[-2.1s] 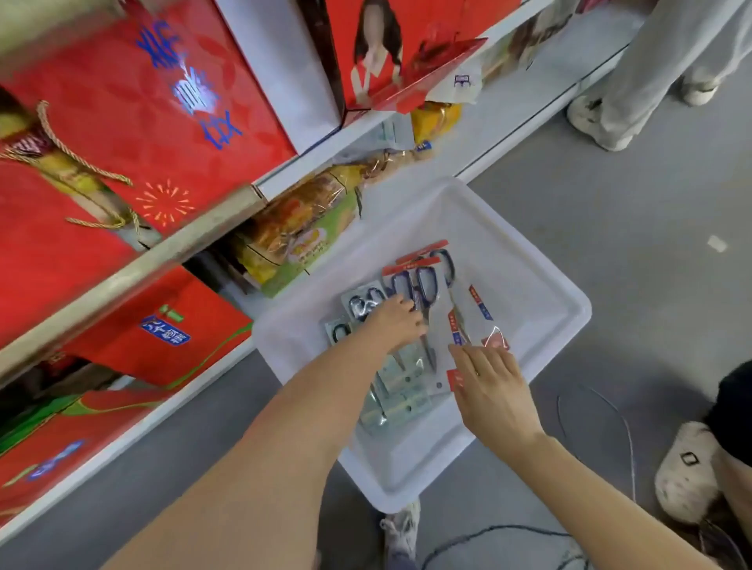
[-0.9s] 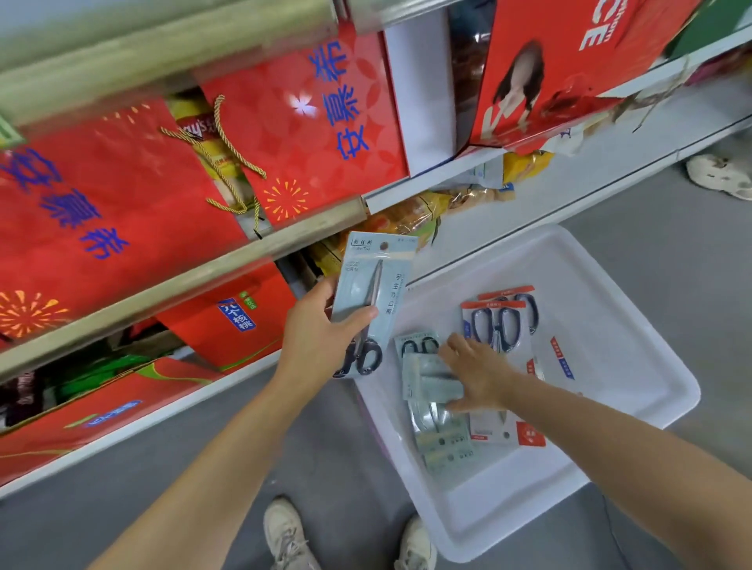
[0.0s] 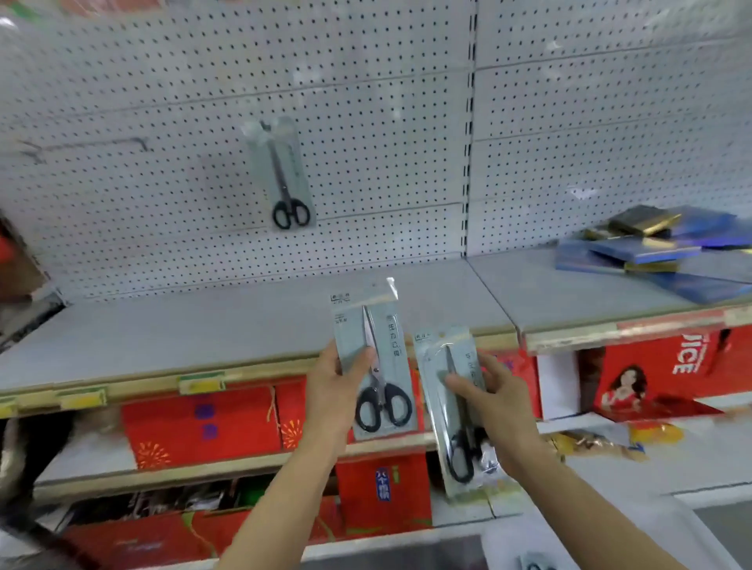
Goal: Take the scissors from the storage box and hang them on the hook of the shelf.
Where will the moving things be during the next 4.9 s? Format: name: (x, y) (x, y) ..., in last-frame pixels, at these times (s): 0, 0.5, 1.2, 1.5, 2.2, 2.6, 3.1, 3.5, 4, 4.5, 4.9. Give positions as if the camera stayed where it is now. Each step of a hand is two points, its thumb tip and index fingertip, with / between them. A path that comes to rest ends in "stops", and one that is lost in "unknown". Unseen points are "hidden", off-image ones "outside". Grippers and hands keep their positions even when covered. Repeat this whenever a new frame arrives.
scissors in pale blue pack: (374, 363) (254, 218) (283, 188) (284, 190) hidden hidden hidden hidden hidden hidden hidden
scissors in pale blue pack: (457, 408) (312, 254) (298, 223) (288, 216) (264, 178) (278, 187) (279, 180) (285, 185) stops
left hand: (370, 349)/(369, 338) (242, 202)/(243, 198) (275, 169)/(276, 172) (276, 177)/(277, 176) (256, 134)/(248, 104) (273, 154)/(265, 124) (273, 157)/(261, 123) (283, 180)/(268, 129) (482, 419)/(489, 367) outside outside
right hand: (444, 380)/(450, 358) (310, 229)/(326, 208) (299, 200)/(315, 183) (288, 191)/(304, 172) (261, 152)/(275, 149) (267, 159)/(280, 157) (287, 168)/(315, 152) (324, 173)/(342, 125) (547, 398)/(565, 358) outside outside

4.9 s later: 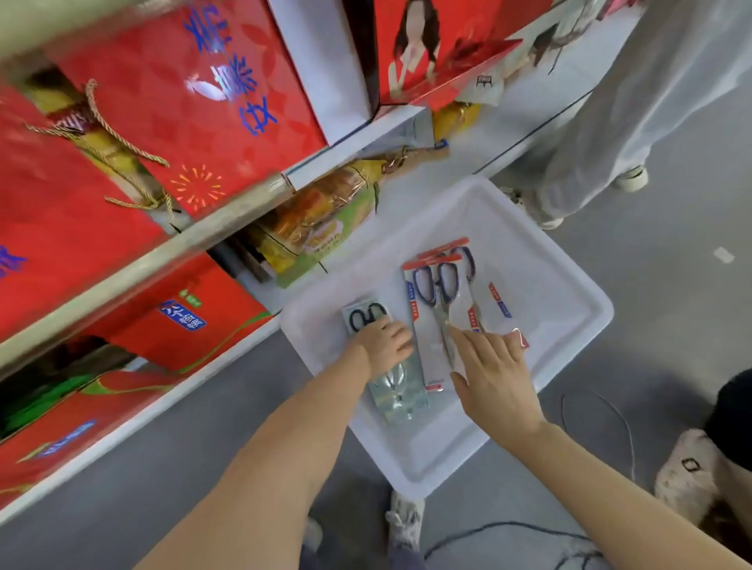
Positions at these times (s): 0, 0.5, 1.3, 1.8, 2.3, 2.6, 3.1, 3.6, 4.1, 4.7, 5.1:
scissors in pale blue pack: (387, 357) (404, 289) (229, 282) (82, 302) hidden hidden hidden hidden hidden hidden hidden
scissors in pale blue pack: hidden (394, 363) (378, 345) (355, 287) hidden hidden hidden hidden hidden hidden hidden
left hand: (382, 352)/(379, 353) (374, 299)/(377, 284) (249, 302)/(235, 276) (112, 304)/(99, 278) unknown
right hand: (462, 375)/(460, 334) (484, 371)/(456, 360) (389, 347)/(381, 352) (341, 270)/(355, 256) unknown

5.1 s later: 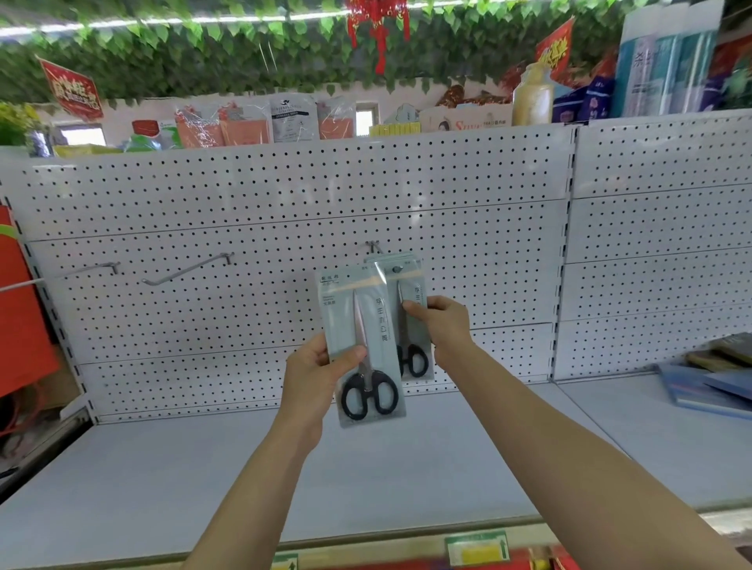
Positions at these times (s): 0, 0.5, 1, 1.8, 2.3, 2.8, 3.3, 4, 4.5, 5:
scissors in pale blue pack: (362, 344) (407, 331) (405, 325) (401, 320) stops
left hand: (362, 352)/(359, 333) (410, 337)/(408, 318) (408, 300)/(389, 251) (402, 309)/(387, 255) (507, 389)/(500, 316) outside outside outside outside outside
right hand: (401, 304)/(410, 308) (427, 282)/(425, 282) (417, 285)/(418, 281) (425, 291)/(436, 280) (583, 372)/(592, 334) outside outside outside outside outside

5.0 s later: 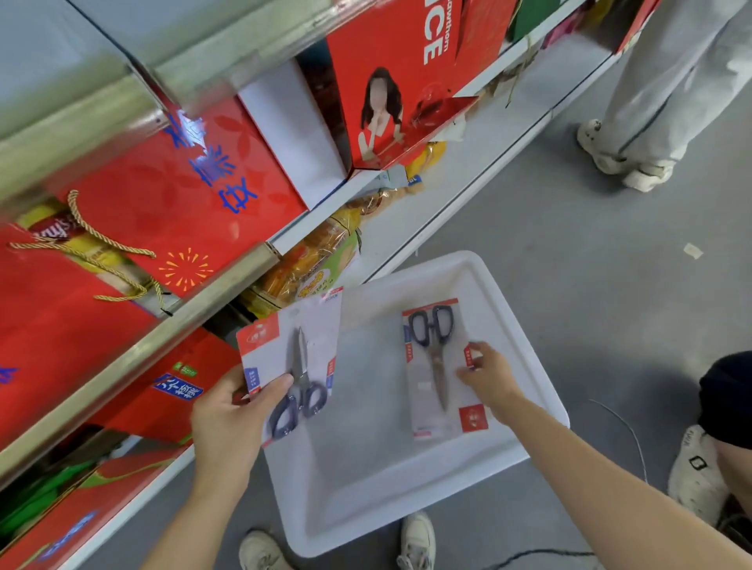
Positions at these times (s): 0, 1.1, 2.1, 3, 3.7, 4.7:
scissors on red and white card: (294, 367) (14, 410) hidden hidden hidden hidden
scissors on red and white card: (443, 369) outside hidden hidden hidden hidden
left hand: (286, 379)/(278, 379) (128, 429)/(116, 408) unknown
right hand: (461, 371)/(460, 346) (126, 414)/(128, 389) unknown

